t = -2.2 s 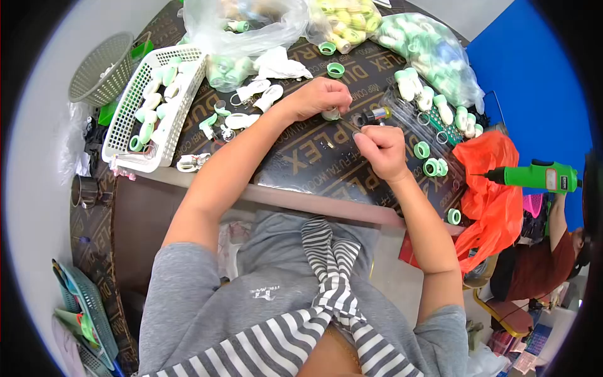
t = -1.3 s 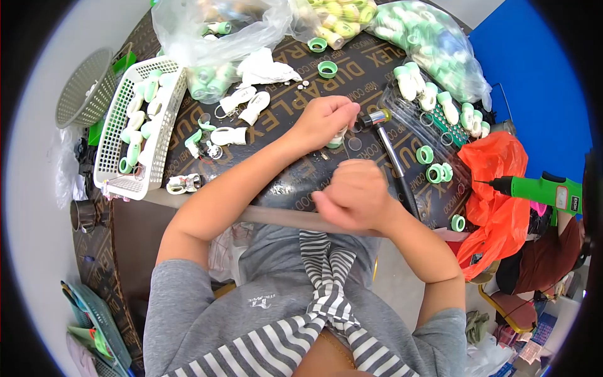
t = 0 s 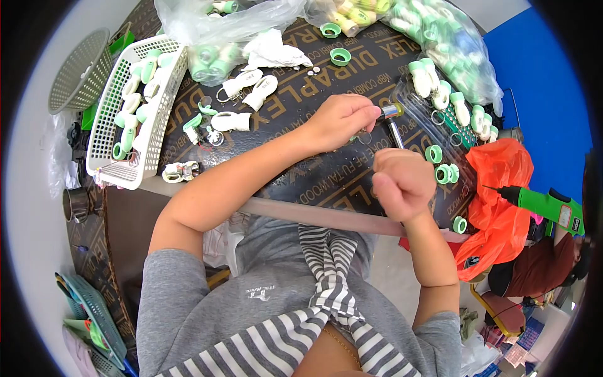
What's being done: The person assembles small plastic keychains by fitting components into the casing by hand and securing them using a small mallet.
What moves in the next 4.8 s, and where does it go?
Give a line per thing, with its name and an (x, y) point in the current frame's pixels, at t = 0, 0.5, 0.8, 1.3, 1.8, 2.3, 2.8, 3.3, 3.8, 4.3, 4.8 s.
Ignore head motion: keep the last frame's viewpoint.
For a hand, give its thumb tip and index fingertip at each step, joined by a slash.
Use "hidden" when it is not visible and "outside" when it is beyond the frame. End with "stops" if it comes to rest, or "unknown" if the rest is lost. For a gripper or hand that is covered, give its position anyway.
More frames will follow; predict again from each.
small mallet with black handle: (397, 138) (397, 138) (397, 138) (397, 138) (397, 138) (397, 138) (408, 174) (433, 186) (459, 194) (463, 184) (437, 188)
small blue-handled screwdriver: (371, 147) (371, 133) hidden hidden hidden (375, 121) (376, 117) (376, 115) (376, 113) (370, 108) (378, 110)
green and white keychain casing with metal insert: (354, 136) (355, 133) (362, 127) (351, 127) (347, 117) (352, 116) (351, 112) (351, 111) (348, 110) (347, 106) (355, 112)
left hand: (379, 111)/(366, 130) (375, 110)/(365, 127) (375, 113)/(377, 114) (365, 110)/(373, 112) (368, 130)/(367, 121) (371, 128)/(372, 122) (368, 125)/(368, 121) (367, 125)/(369, 120) (370, 123)/(366, 117) (363, 117)/(365, 110) (376, 127)/(379, 107)
right hand: (369, 174)/(383, 186) (378, 138)/(388, 153) (377, 113)/(373, 119) (360, 100)/(356, 110) (361, 96)/(368, 116) (397, 102)/(397, 89) (400, 150)/(405, 137) (430, 179)/(438, 134) (461, 186)/(472, 146) (464, 174)/(479, 129) (430, 171)/(441, 132)

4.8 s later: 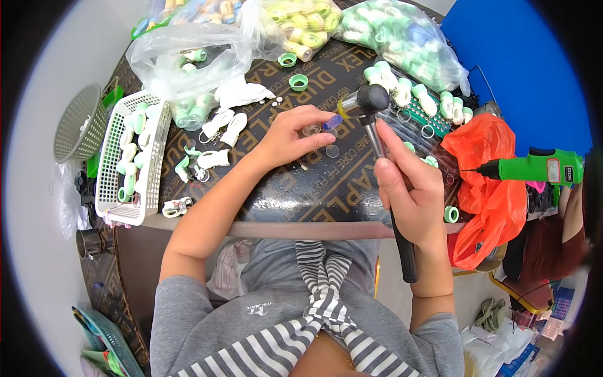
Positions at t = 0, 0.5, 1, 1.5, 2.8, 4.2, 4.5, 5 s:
small mallet with black handle: (388, 179) (384, 176) (406, 162) (371, 147) (363, 163) (367, 157) (365, 155) (386, 175)
small blue-handled screwdriver: (331, 123) (329, 123) (323, 118) (314, 109) (323, 122) (305, 107) (313, 115) (324, 128)
left hand: (331, 139)/(332, 120) (331, 135)/(329, 129) (323, 126)/(319, 125) (320, 116)/(314, 110) (326, 136)/(322, 127) (314, 118)/(305, 115) (319, 126)/(308, 120) (323, 136)/(319, 127)
right hand: (376, 165)/(378, 125) (381, 165)/(375, 128) (390, 135)/(384, 105) (358, 130)/(351, 110) (343, 139)/(336, 120) (345, 137)/(336, 120) (349, 130)/(339, 127) (371, 164)/(373, 123)

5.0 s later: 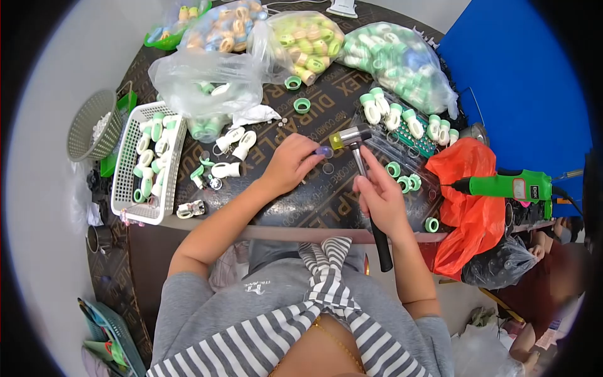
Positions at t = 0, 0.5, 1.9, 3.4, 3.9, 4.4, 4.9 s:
small mallet with black handle: (368, 193) (338, 203) (317, 178) (312, 189) (324, 183) stops
white and green shoe-shaped keychain: (146, 186) (146, 186) (146, 186) (146, 186) (131, 164) (117, 138) (159, 121)
left hand: (320, 159)/(318, 150) (319, 159)/(314, 152) (319, 159)/(313, 152) (279, 158)/(277, 126) (152, 178)/(140, 156) (121, 145)/(116, 130) (164, 109)/(153, 111)
right hand: (358, 183)/(362, 150) (351, 192)/(352, 158) (354, 191)/(354, 157) (347, 174)/(345, 163) (358, 173)/(355, 168) (359, 177)/(356, 171) (360, 185)/(357, 180)

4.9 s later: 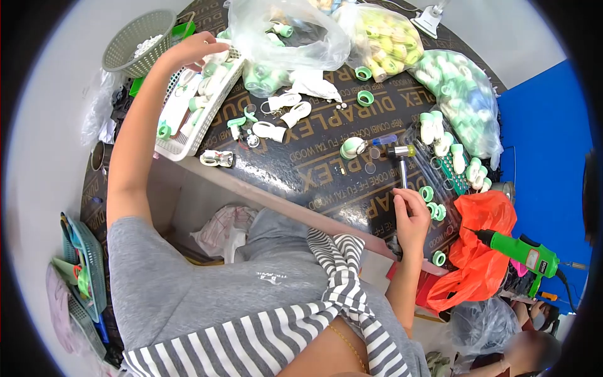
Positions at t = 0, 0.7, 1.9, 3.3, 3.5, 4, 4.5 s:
small blue-handled screwdriver: (380, 141) (380, 140) hidden (368, 181) (370, 180) (376, 177) hidden
green and white keychain casing with metal insert: (353, 147) (361, 146) (368, 153) (372, 163) (371, 161) (370, 161) (372, 156)
left hand: (227, 46)/(212, 45) (373, 156)/(378, 129) (378, 163)/(386, 156) (388, 145)/(384, 156) (386, 144)/(383, 155) (387, 143)/(381, 155) (380, 164)/(389, 149)
right hand: (399, 197)/(397, 191) (386, 155)/(397, 128) (386, 137)/(375, 145) (367, 183)/(368, 194) (377, 179)/(376, 190) (392, 186)/(383, 196) (390, 156)/(381, 168)

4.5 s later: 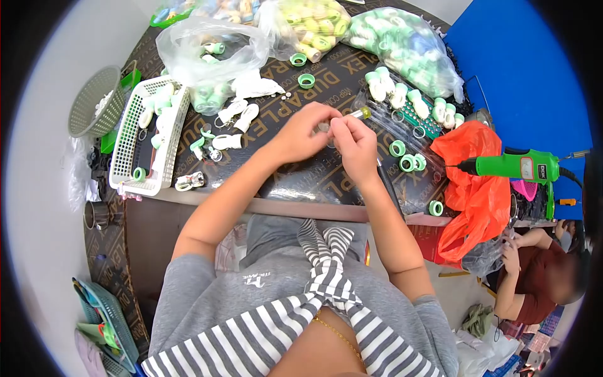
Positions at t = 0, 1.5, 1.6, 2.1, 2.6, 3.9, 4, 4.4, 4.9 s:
small mallet with black handle: (382, 172) (385, 172) (388, 183) (370, 182) (376, 181) (368, 161) stops
small blue-handled screwdriver: hidden (333, 138) (332, 137) (329, 137) (330, 137) (328, 143) (325, 140) (342, 114) (317, 114)
green and white keychain casing with metal insert: (322, 128) hidden hidden hidden hidden (312, 140) (310, 139) (316, 125) (311, 128)
left hand: (332, 133)/(336, 116) (340, 146)/(328, 141) (337, 142)/(328, 140) (340, 143)/(326, 140) (340, 143)/(326, 137) (317, 144)/(325, 127) (319, 147)/(325, 130) (327, 135)/(327, 120) (310, 112)/(312, 114)
right hand: (334, 121)/(331, 135) (377, 165)/(378, 144) (380, 180)/(381, 153) (363, 183)/(361, 147) (369, 184)/(369, 150) (334, 156)/(334, 129) (323, 149)/(324, 130) (336, 116)/(344, 121) (300, 110)/(307, 112)

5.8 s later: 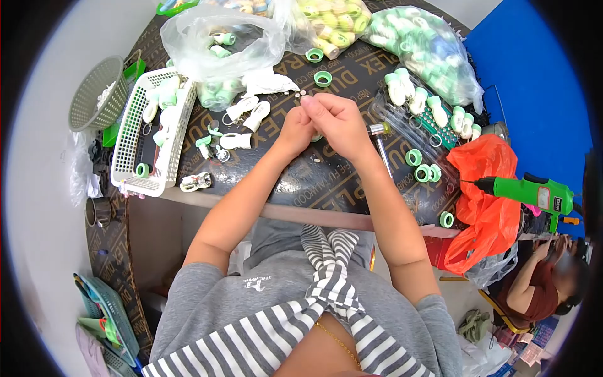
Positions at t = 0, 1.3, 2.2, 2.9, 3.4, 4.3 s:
small blue-handled screwdriver: hidden hidden (336, 153) (386, 158) (348, 148) hidden
green and white keychain casing with metal insert: (317, 137) hidden (326, 144) (324, 155) (322, 140) (324, 141)
left hand: (319, 106)/(327, 116) (349, 122)/(337, 138) (344, 113)/(338, 134) (335, 128)/(324, 151) (339, 122)/(337, 132) (332, 130)/(338, 134)
right hand: (303, 100)/(305, 122) (314, 184)/(333, 191) (331, 163)/(346, 180) (445, 135)/(438, 163) (377, 139)/(372, 161) (302, 177)/(327, 185)

